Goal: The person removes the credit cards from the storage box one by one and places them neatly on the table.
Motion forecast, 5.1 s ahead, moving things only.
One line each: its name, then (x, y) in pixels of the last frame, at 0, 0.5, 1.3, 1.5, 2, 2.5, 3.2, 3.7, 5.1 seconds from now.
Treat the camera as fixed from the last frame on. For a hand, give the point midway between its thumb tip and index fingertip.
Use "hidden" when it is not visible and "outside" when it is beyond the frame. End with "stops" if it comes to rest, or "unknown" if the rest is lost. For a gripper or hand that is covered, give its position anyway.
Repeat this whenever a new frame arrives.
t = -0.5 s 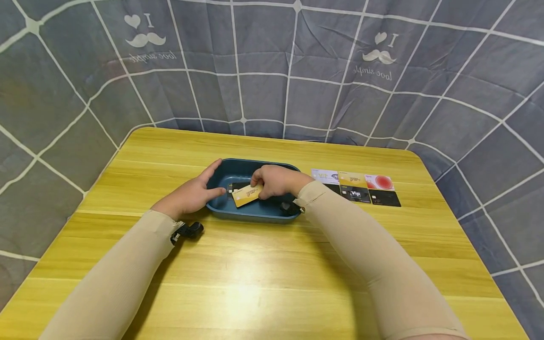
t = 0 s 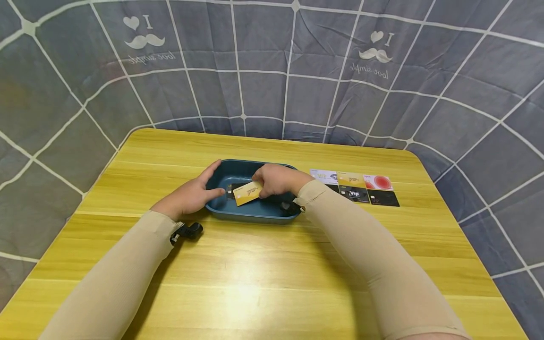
gold VIP card: (248, 193) (246, 192) (262, 180) (264, 176) (286, 170) (325, 165) (366, 199) (364, 206) (362, 207)
right hand: (252, 189) (252, 187) (266, 175) (270, 171) (291, 168) (331, 166) (372, 199) (369, 207) (367, 209)

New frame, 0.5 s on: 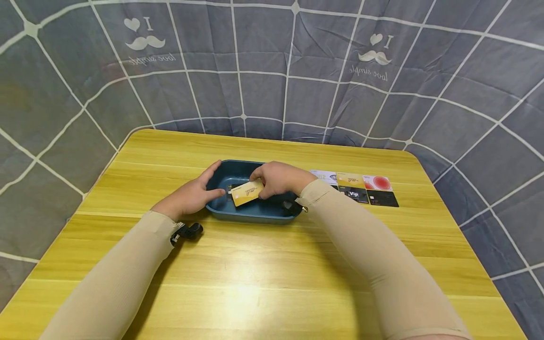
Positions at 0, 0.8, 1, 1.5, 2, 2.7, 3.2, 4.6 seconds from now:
gold VIP card: (246, 193) (262, 181) (264, 177) (286, 171) (325, 166) (365, 200) (363, 207) (361, 208)
right hand: (252, 188) (266, 177) (270, 173) (291, 169) (330, 168) (371, 200) (368, 207) (366, 210)

